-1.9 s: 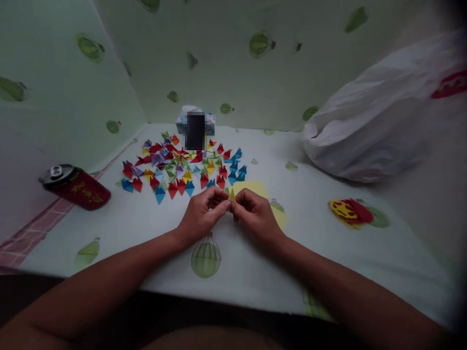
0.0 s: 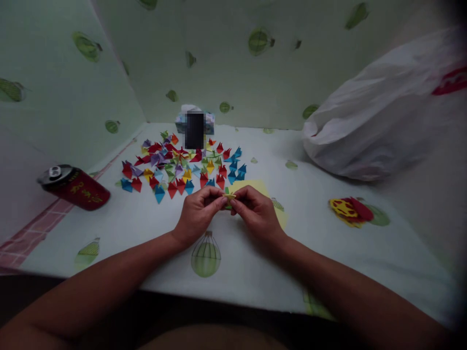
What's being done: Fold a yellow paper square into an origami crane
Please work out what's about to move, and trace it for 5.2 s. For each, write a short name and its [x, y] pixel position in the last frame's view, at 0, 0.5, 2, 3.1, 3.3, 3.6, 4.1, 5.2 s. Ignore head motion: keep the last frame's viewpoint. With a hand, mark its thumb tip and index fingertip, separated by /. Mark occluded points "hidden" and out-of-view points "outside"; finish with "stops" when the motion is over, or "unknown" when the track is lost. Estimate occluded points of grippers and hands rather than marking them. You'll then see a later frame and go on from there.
left hand: [229, 199]/[226, 198] [227, 198]/[224, 199] [231, 206]/[230, 205] [231, 206]/[232, 205] [228, 204]/[229, 205] stops
right hand: [229, 201]/[235, 204] [231, 200]/[230, 206] [234, 194]/[238, 198] [234, 195]/[239, 199] [233, 196]/[238, 199] [232, 199]/[235, 193] [232, 198]/[237, 200] [231, 196]/[235, 206]

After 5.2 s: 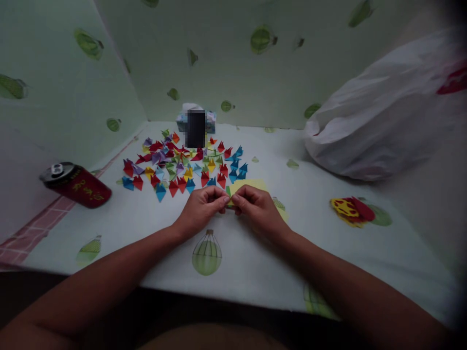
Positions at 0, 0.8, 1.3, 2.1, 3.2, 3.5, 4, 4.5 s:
left hand: [232, 197]/[228, 203] [230, 196]/[227, 200] [229, 194]/[228, 197] [230, 197]/[226, 202] [226, 197]/[223, 204] [218, 187]/[215, 197] [190, 121]/[183, 115] [204, 130]/[188, 116]
right hand: [232, 195]/[237, 205] [229, 199]/[234, 202] [233, 194]/[236, 202] [229, 200]/[239, 208] [232, 199]/[237, 214] [234, 199]/[241, 215] [230, 203]/[233, 217] [230, 200]/[235, 214]

